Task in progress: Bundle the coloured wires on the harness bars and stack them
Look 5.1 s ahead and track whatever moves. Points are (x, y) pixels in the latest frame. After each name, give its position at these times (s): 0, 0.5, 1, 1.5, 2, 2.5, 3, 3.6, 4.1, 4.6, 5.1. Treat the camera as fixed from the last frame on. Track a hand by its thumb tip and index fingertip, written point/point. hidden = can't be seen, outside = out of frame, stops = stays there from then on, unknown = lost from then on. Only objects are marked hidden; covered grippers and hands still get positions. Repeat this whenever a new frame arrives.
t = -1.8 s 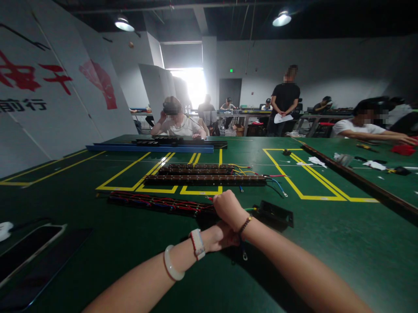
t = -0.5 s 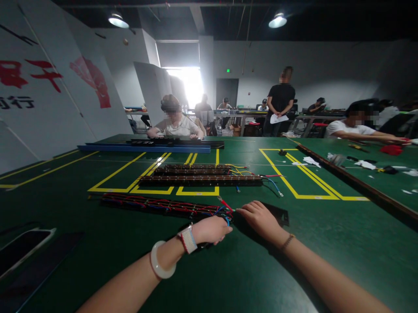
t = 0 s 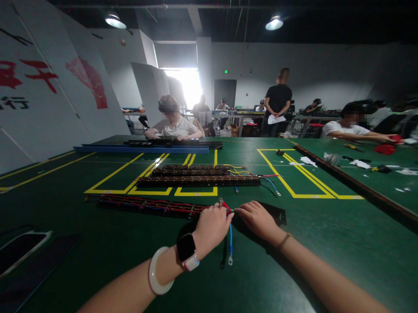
harness bar with red wiring along it: (178, 209) (177, 209) (179, 210) (179, 210) (179, 210) (187, 211) (199, 192) (190, 190) (196, 189) (207, 195) (239, 210)
harness bar with red and blue leads: (199, 182) (199, 182) (199, 182) (199, 182) (199, 182) (199, 182) (199, 182) (199, 182) (197, 181) (209, 187) (244, 202)
bunch of dark harness bars: (191, 170) (191, 170) (191, 170) (191, 170) (191, 170) (191, 170) (191, 170) (193, 170) (194, 171) (204, 175) (241, 187)
left hand: (235, 214)/(227, 217) (240, 226)/(241, 205) (244, 231)/(240, 207) (244, 231)/(240, 209) (221, 221)/(224, 201) (175, 213)/(178, 191) (197, 195)/(193, 175) (201, 193)/(195, 176) (201, 193)/(196, 177) (210, 199)/(204, 182) (245, 217)/(237, 192)
right hand: (242, 215)/(235, 211) (244, 213)/(236, 208) (242, 224)/(239, 214) (247, 207)/(244, 201) (236, 214)/(232, 201) (221, 218)/(226, 208) (236, 194)/(241, 188) (209, 171)/(215, 168) (205, 174)/(210, 167) (214, 178)/(219, 171) (251, 189)/(254, 181)

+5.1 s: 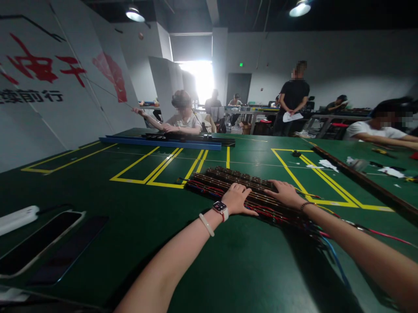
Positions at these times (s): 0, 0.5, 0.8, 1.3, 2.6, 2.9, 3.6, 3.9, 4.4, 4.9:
harness bar with red wiring along it: (251, 210) (304, 236) (327, 242) (323, 235) (349, 221) (345, 218) (334, 211) stops
harness bar with red and blue leads: (258, 203) (310, 228) (334, 234) (334, 230) (355, 212) (360, 211) (373, 209) (379, 209) (327, 177) (194, 191)
bunch of dark harness bars: (256, 187) (312, 210) (335, 216) (337, 216) (358, 200) (357, 200) stops
left hand: (259, 218)/(251, 191) (313, 245)/(302, 212) (328, 250)/(324, 214) (257, 220)/(260, 208) (201, 200)/(204, 197) (202, 200)/(205, 198) (203, 202)/(206, 199) (202, 202)/(205, 200) (201, 200)/(205, 195) (191, 195)/(191, 185)
right hand: (265, 190)/(268, 182) (323, 216)/(326, 206) (345, 221)/(348, 213) (287, 222)/(277, 207) (334, 200)/(343, 199) unknown

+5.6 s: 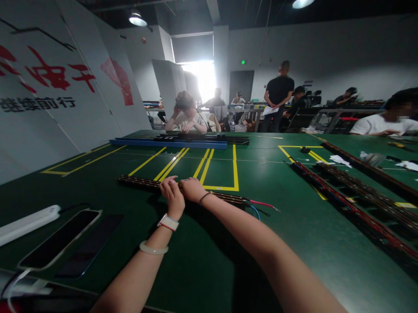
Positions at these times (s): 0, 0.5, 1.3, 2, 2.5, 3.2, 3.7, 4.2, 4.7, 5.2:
left hand: (172, 182)/(176, 179) (216, 200)/(217, 188) (248, 205)/(256, 216) (246, 206)/(252, 210) (247, 205)/(250, 217) (249, 209)/(252, 218) (251, 210)/(249, 223) (251, 213)/(247, 225) (246, 208)/(244, 220) (247, 210)/(251, 215)
right hand: (179, 188)/(182, 187) (254, 206)/(256, 201) (246, 209)/(249, 212) (242, 223)/(240, 211) (253, 220)/(251, 219) (250, 197)/(252, 197) (250, 198)/(251, 197) (250, 204)/(250, 194) (245, 216)/(250, 206) (249, 218)/(245, 214)

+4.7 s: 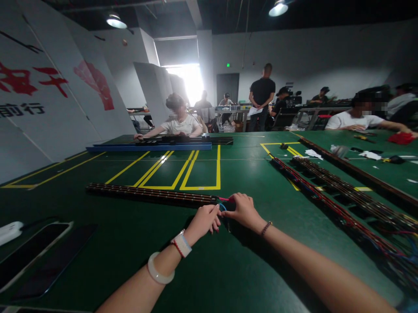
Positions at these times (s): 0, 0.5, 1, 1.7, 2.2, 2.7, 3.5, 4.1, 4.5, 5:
left hand: (222, 205)/(222, 216) (224, 206)/(228, 211) (225, 207)/(226, 214) (226, 209)/(229, 217) (226, 209)/(231, 217) (227, 213)/(223, 228) (217, 202)/(218, 220) (224, 207)/(227, 224) (223, 207)/(226, 214) (224, 209)/(226, 215)
right hand: (224, 213)/(229, 203) (226, 214)/(223, 211) (219, 223)/(223, 215) (236, 194)/(239, 195) (233, 199)/(230, 193) (230, 204)/(228, 196) (219, 232)/(221, 200) (228, 212)/(227, 210) (225, 217)/(222, 214) (225, 225)/(223, 219)

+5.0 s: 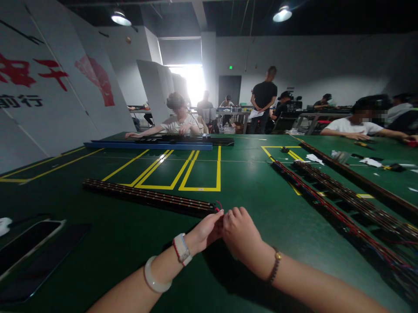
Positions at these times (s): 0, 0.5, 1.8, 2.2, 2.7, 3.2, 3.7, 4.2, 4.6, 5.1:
left hand: (224, 212)/(226, 218) (226, 213)/(230, 222) (227, 214)/(223, 230) (218, 205)/(218, 221) (224, 211)/(229, 226) (225, 212)/(229, 217) (224, 212)/(224, 218) (226, 211)/(227, 223) (227, 213)/(229, 224) (229, 215)/(230, 224)
right hand: (225, 229)/(223, 222) (234, 197)/(236, 199) (224, 211)/(221, 201) (219, 232)/(222, 203) (225, 213)/(228, 214) (226, 214)/(227, 216) (223, 226)/(220, 219) (223, 224)/(232, 229) (233, 198)/(241, 202) (230, 204)/(234, 202)

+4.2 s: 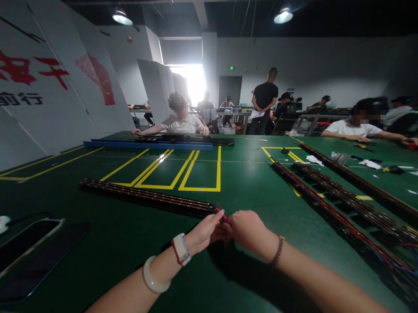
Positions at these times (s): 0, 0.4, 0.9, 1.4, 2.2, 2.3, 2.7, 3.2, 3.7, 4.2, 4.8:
left hand: (226, 211)/(227, 223) (227, 213)/(229, 224) (229, 216)/(230, 224) (227, 218)/(225, 230) (218, 206)/(219, 221) (220, 207)/(222, 223) (225, 212)/(229, 223) (224, 212)/(225, 217) (226, 211)/(229, 225) (227, 215)/(229, 224) (228, 218)/(226, 232)
right hand: (223, 224)/(232, 230) (233, 199)/(241, 202) (230, 204)/(234, 202) (231, 204)/(231, 203) (224, 227)/(225, 215) (226, 221)/(226, 217) (225, 216)/(226, 218) (223, 224)/(220, 219) (226, 222)/(235, 229) (231, 203)/(238, 204) (229, 205)/(232, 204)

